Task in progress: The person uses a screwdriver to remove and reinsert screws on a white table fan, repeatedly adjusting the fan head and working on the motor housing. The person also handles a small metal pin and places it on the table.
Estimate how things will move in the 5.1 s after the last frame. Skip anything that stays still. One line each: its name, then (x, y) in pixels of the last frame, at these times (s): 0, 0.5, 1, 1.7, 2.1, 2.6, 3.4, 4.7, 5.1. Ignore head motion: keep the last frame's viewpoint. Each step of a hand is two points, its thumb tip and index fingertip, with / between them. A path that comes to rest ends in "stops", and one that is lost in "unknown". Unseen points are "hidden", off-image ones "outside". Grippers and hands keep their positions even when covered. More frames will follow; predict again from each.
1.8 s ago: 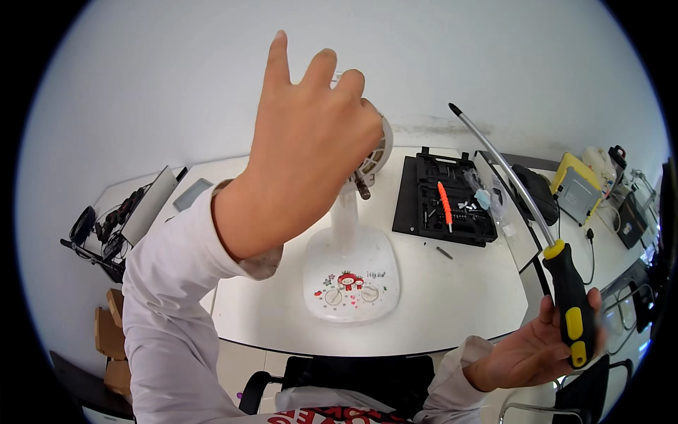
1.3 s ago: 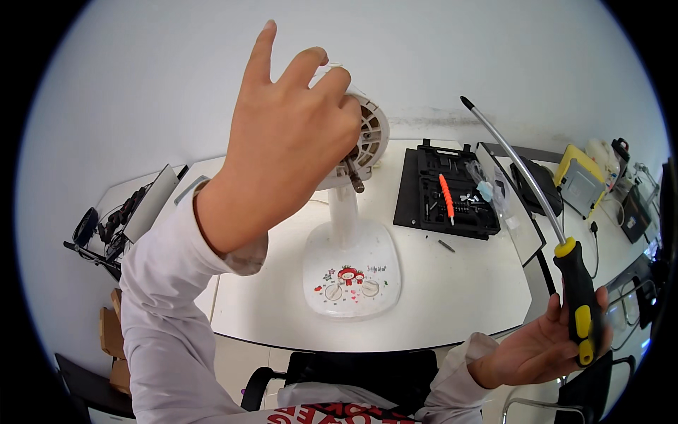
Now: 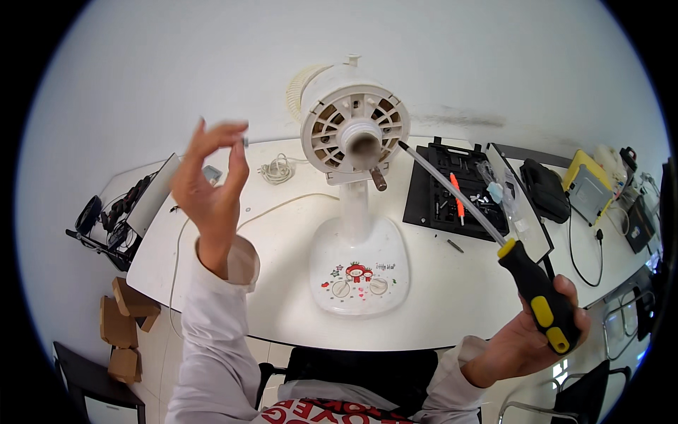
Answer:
black and yellow screwdriver: (509, 250) (492, 237) (460, 261) (442, 274) (424, 274) (455, 255) (446, 259) (466, 255) (452, 254)
small metal screw: (246, 142) (283, 182) hidden hidden hidden hidden hidden hidden hidden
left hand: (237, 147)/(239, 140) (278, 184)/(282, 183) (291, 206)/(295, 202) (357, 240)/(344, 209) stops
right hand: (538, 339)/(576, 305) (513, 327)/(554, 298) (455, 347)/(483, 359) (418, 352)/(432, 364) (402, 350)/(399, 378) (447, 363)/(483, 368) (426, 388)/outside (485, 405)/(579, 371) (460, 395)/(555, 390)

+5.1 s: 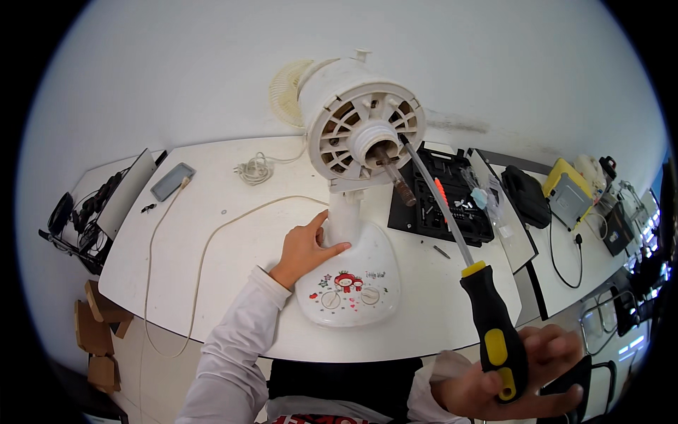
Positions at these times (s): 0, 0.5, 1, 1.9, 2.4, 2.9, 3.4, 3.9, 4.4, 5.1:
black and yellow screwdriver: (474, 271) (488, 264) (488, 268) (492, 265) (492, 268) (490, 266) (492, 266) (486, 266) (479, 269) (476, 272)
left hand: (347, 248)/(329, 212) (348, 249)/(330, 213) (346, 249)/(330, 213) (345, 248)/(330, 212) (347, 249)/(330, 212) (348, 248)/(328, 211) (385, 218)/(404, 219) (402, 155)/(426, 154) stops
right hand: (489, 406)/(575, 388) (503, 388)/(564, 359) (549, 371)/(590, 322) (568, 374)/(570, 318) (491, 393)/(585, 353) (564, 381)/(548, 344) (488, 393)/(558, 357) (481, 370)/(584, 373) (483, 358)/(573, 367) (478, 353)/(547, 373)

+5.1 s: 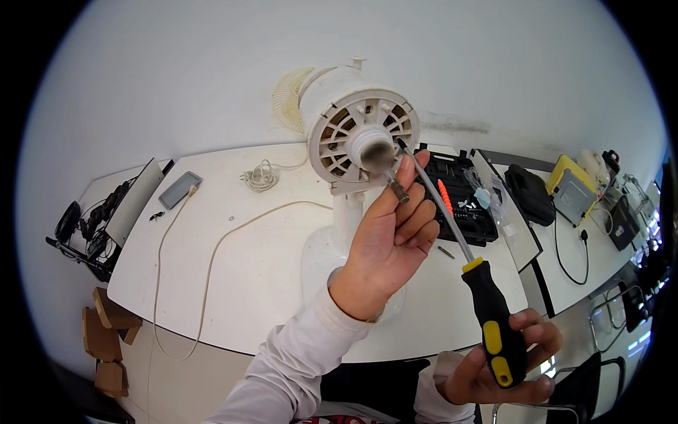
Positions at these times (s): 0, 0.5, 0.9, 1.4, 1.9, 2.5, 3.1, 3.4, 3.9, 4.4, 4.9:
black and yellow screwdriver: (472, 266) (468, 267) (456, 270) (467, 269) (463, 269) (482, 268) (519, 267) (439, 183) (432, 174) stops
left hand: (398, 160)/(422, 155) (397, 158)/(420, 156) (396, 162)/(429, 160) (402, 164)/(441, 167) (399, 164)/(435, 159) (398, 202)/(397, 158) (356, 213)/(366, 185) (302, 191)/(292, 166) (328, 165)/(304, 131) stops
right hand: (477, 347)/(546, 366) (465, 369)/(546, 364) (431, 371)/(491, 389) (459, 357)/(513, 387) (448, 361)/(530, 388) (491, 349)/(547, 372) (484, 230)/(502, 220) (415, 156)/(418, 150) (409, 150)/(415, 144) (406, 147)/(411, 146) (406, 147)/(409, 147)

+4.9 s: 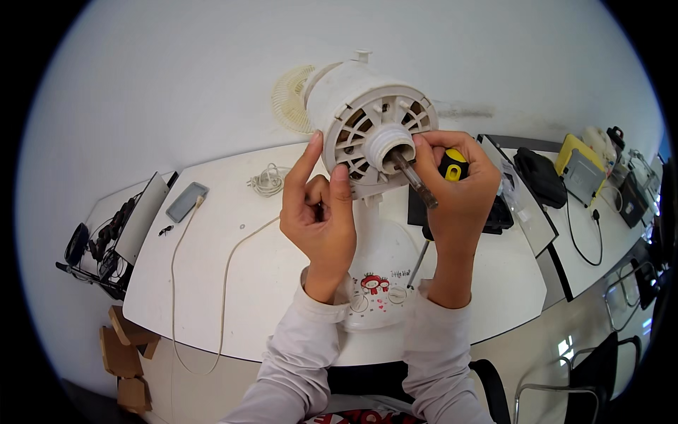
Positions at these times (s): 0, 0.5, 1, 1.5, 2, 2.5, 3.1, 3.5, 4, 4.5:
black and yellow screwdriver: (452, 170) (455, 167) (450, 182) (448, 193) (452, 176) (453, 174) (442, 239) (382, 281) (344, 271) (353, 263)
small metal screw: (415, 135) (415, 137) (416, 136) (417, 139) (413, 134) (417, 134) (445, 155) (338, 265) (334, 262) (331, 260)
left hand: (340, 169)/(311, 136) (340, 170)/(312, 139) (337, 170)/(309, 138) (341, 168)/(310, 138) (341, 170)/(310, 139) (346, 169)/(315, 138) (321, 168)/(306, 136) (299, 232)/(313, 203) (304, 259)/(317, 239) (327, 263)/(342, 257)
right hand: (420, 143)/(423, 142) (419, 144)/(424, 143) (424, 146)/(429, 140) (421, 152)/(427, 144) (424, 144)/(429, 139) (418, 141)/(426, 139) (444, 168)/(456, 167) (350, 271)/(350, 260) (334, 271)/(332, 266) (338, 259)/(337, 256)

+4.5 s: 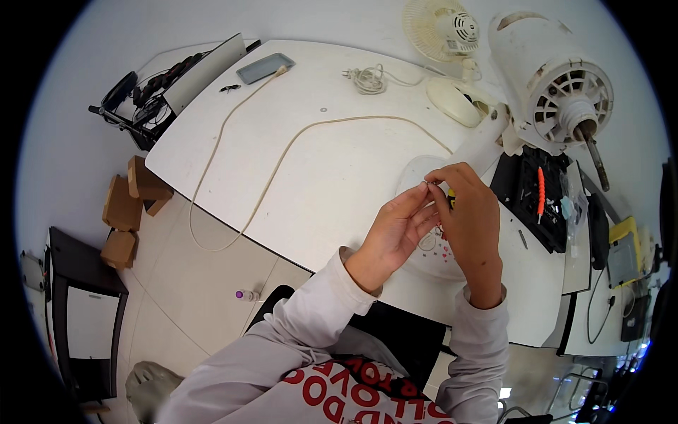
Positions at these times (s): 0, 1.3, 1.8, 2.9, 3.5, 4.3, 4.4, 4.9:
black and yellow screwdriver: (449, 198) (475, 217) (473, 215) (541, 289) (538, 287) (518, 264) (513, 267) (492, 261)
white table fan without blades: (498, 134) (498, 134) (498, 134) (498, 134) (498, 134) (498, 134) (498, 134) (513, 137)
small metal screw: (427, 183) (439, 194) (434, 194) hidden hidden hidden hidden hidden
left hand: (419, 185)/(435, 186) (428, 193)/(434, 190) (426, 192)/(432, 196) (364, 119)/(359, 119) (377, 116)/(378, 114) (408, 133)/(414, 124) (415, 122)/(421, 101) (536, 150)/(505, 36)
right hand: (437, 187)/(437, 183) (446, 200)/(450, 188) (442, 203)/(446, 193) (568, 275)/(574, 278) (609, 346)/(613, 325) (514, 273)/(582, 242) (496, 299)/(566, 251) (469, 312)/(498, 287)

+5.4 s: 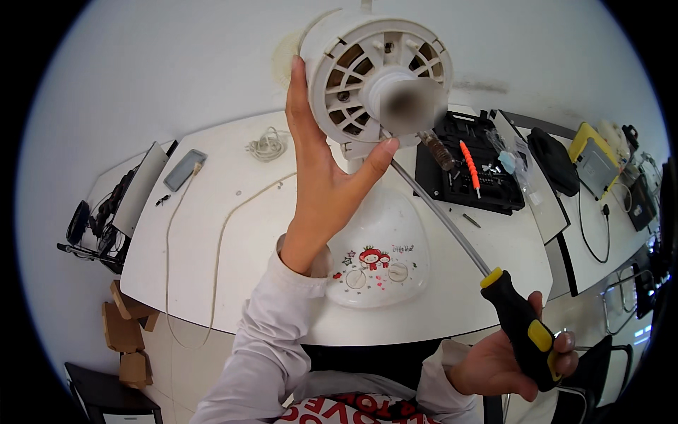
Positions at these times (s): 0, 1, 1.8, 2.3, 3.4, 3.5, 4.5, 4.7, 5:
black and yellow screwdriver: (493, 280) (483, 286) (491, 282) (495, 279) (473, 291) (474, 291) (470, 294) stops
left hand: (395, 147)/(304, 72) (386, 140)/(304, 67) (383, 140)/(308, 70) (385, 140)/(307, 72) (385, 140)/(306, 72) (383, 140)/(300, 74) (478, 376)/(498, 351) (481, 373)/(500, 353) (475, 374)/(493, 348)
right hand: (516, 409)/(563, 356) (468, 423)/(521, 407) (491, 423)/(538, 397) (496, 416)/(540, 388) outside/(503, 415) outside/(504, 416) outside outside outside

